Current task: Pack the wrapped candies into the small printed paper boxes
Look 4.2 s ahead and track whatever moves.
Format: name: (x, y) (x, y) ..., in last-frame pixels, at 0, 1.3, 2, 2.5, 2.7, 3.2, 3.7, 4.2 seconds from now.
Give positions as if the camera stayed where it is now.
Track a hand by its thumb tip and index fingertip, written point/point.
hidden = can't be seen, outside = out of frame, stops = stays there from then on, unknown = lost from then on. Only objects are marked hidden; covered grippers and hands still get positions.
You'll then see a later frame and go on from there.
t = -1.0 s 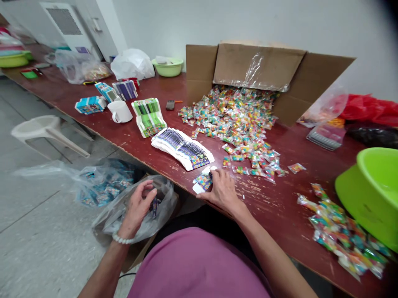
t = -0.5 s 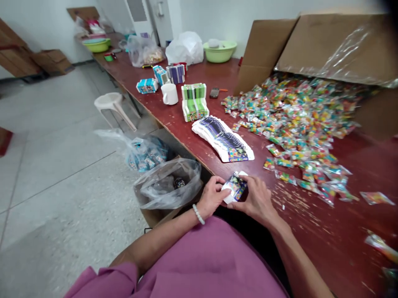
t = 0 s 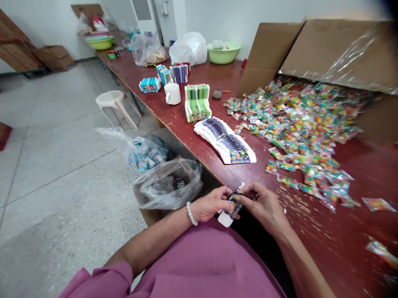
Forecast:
small purple printed paper box: (233, 206) (244, 190) (240, 202) (241, 200) (238, 200) (239, 186) (230, 184) (234, 177)
colorful wrapped candy: (271, 167) (271, 167) (271, 167) (271, 167) (271, 167) (273, 164) (271, 165) (255, 188)
left hand: (237, 212)/(234, 198) (249, 191)/(244, 174) (244, 180)/(249, 189) (245, 179)/(251, 197) (244, 180)/(250, 193) (245, 177)/(244, 178) (236, 178)/(232, 171) (236, 173)/(227, 168)
right hand: (236, 195)/(240, 195) (257, 184)/(252, 178) (256, 188)/(249, 188) (252, 184)/(250, 187) (250, 186)/(246, 188) (269, 167)/(270, 165) (272, 168)/(271, 167) (263, 188)/(258, 188)

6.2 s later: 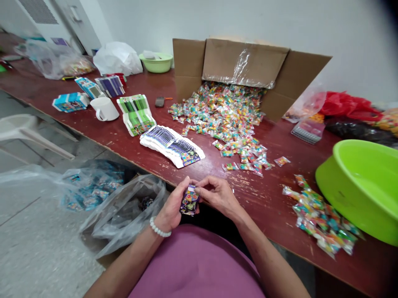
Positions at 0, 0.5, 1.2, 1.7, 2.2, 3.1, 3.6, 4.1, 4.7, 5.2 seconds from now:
small purple printed paper box: (190, 156) (190, 156) (190, 158) (188, 158) (191, 190) (197, 182) (195, 197) (192, 197) (191, 198) (190, 190)
left hand: (189, 177)/(200, 183) (187, 181)/(194, 180) (135, 181)/(139, 180) (152, 171)/(152, 164) (191, 190)/(206, 194) (200, 187)/(190, 165) (198, 188)/(192, 179) (187, 175)/(202, 191) (188, 177)/(202, 186) (196, 189)/(191, 179)
right hand: (195, 189)/(196, 191) (185, 207)/(185, 189) (192, 160)/(202, 154) (199, 156)/(203, 160) (200, 169)/(196, 168) (203, 174)/(204, 167) (199, 179)/(200, 173) (197, 181)/(197, 184) (195, 187)/(192, 188) (231, 168)/(233, 165)

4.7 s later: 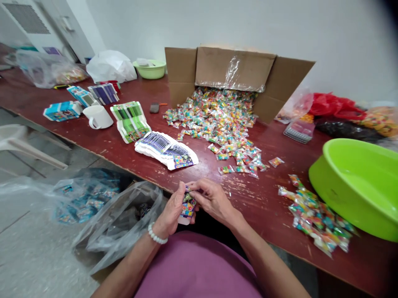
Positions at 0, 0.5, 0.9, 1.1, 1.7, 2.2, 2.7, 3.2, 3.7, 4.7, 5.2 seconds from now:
small purple printed paper box: (188, 205) (187, 197) (182, 186) (185, 190) (190, 198) (188, 204) (188, 205) (182, 205) (137, 206) hidden hidden
small purple printed paper box: (183, 161) (183, 161) (183, 161) (183, 161) (183, 161) (183, 161) (183, 161) (183, 161) (183, 161) (182, 166) (184, 193)
colorful wrapped candy: (226, 170) (224, 169) (214, 175) (203, 188) hidden hidden hidden hidden hidden hidden hidden
left hand: (184, 183)/(199, 191) (192, 195)/(188, 184) (180, 182)/(174, 179) (184, 190)/(177, 184) (195, 191)/(199, 188) (190, 185)/(197, 191) (188, 182)/(199, 186) (186, 185)/(195, 188) (136, 192)/(136, 186) (181, 168)/(174, 163) (190, 201)/(196, 197)
right hand: (191, 193)/(188, 194) (227, 171)/(229, 168) (213, 179)/(215, 177) (206, 190)/(202, 188) (204, 181)/(200, 181) (196, 190)/(198, 191) (190, 192)/(193, 191) (186, 202)/(185, 197) (189, 161)/(196, 153) (188, 173)/(192, 161) (190, 178)/(188, 173)

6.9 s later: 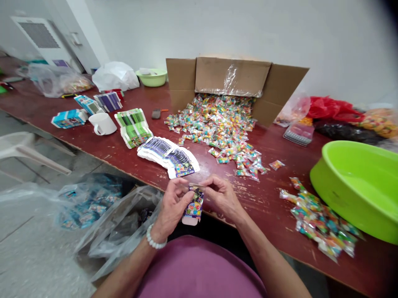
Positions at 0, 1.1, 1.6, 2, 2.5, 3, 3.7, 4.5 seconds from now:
small purple printed paper box: (193, 205) (190, 210) (193, 205) (197, 197) (187, 196) (198, 200) (196, 207) (195, 208)
colorful wrapped candy: (241, 173) (241, 173) (241, 173) (241, 173) (236, 170) (215, 183) hidden hidden
left hand: (193, 192)/(188, 183) (191, 187)/(202, 192) (193, 182)/(206, 191) (200, 184)/(202, 182) (193, 188)/(189, 180) (197, 204)/(198, 191) (197, 187)/(208, 196) (195, 184)/(207, 188)
right hand: (200, 188)/(199, 188) (195, 196)/(194, 200) (200, 193)/(198, 197) (221, 178)/(216, 173) (235, 177)/(230, 171) (212, 186)/(213, 180) (209, 192)/(208, 182) (199, 192)/(200, 196)

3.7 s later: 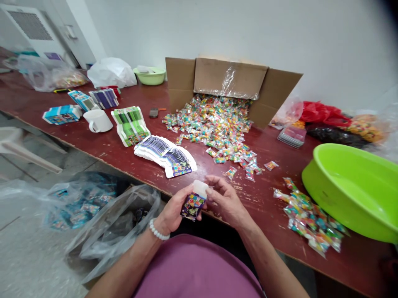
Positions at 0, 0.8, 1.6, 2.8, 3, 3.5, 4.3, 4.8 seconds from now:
small purple printed paper box: (193, 204) (193, 205) (141, 195) hidden hidden hidden hidden hidden
small purple printed paper box: (181, 168) (181, 168) (181, 168) (186, 167) (182, 185) (187, 185) (188, 190) (190, 194)
small purple printed paper box: hidden hidden hidden hidden hidden hidden (204, 192) (208, 176)
left hand: (195, 186)/(205, 194) (193, 182)/(204, 186) (138, 188)/(142, 185) (172, 169)/(167, 162) (183, 182)/(190, 181) (189, 172)/(196, 183) (196, 191)/(198, 196) (203, 204)/(202, 197)
right hand: (207, 190)/(206, 180) (197, 191)/(197, 194) (192, 170)/(194, 160) (200, 160)/(200, 163) (196, 167)/(197, 168) (195, 174)/(197, 173) (201, 177)/(200, 169) (198, 189)/(196, 188)

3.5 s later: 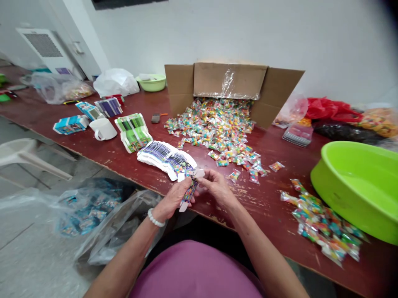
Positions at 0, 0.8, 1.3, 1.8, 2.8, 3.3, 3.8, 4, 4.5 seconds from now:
small purple printed paper box: (189, 191) (189, 197) (191, 200) (185, 212) (192, 198) (193, 195) (198, 209) (197, 212) (196, 212)
small purple printed paper box: hidden (205, 198) (209, 182) stops
left hand: (190, 177)/(198, 188) (198, 197)/(200, 202) (205, 211)/(204, 203) (199, 230)/(205, 216) (206, 203)/(205, 200) (199, 198)/(188, 178) (199, 198)/(198, 192) (196, 197)/(192, 190) (194, 190)/(207, 205)
right hand: (196, 179)/(199, 178) (203, 182)/(201, 174) (199, 195)/(197, 194) (197, 205)/(198, 208) (198, 190)/(200, 198) (200, 189)/(202, 179) (202, 190)/(202, 185) (201, 192)/(202, 193) (200, 196)/(200, 197)

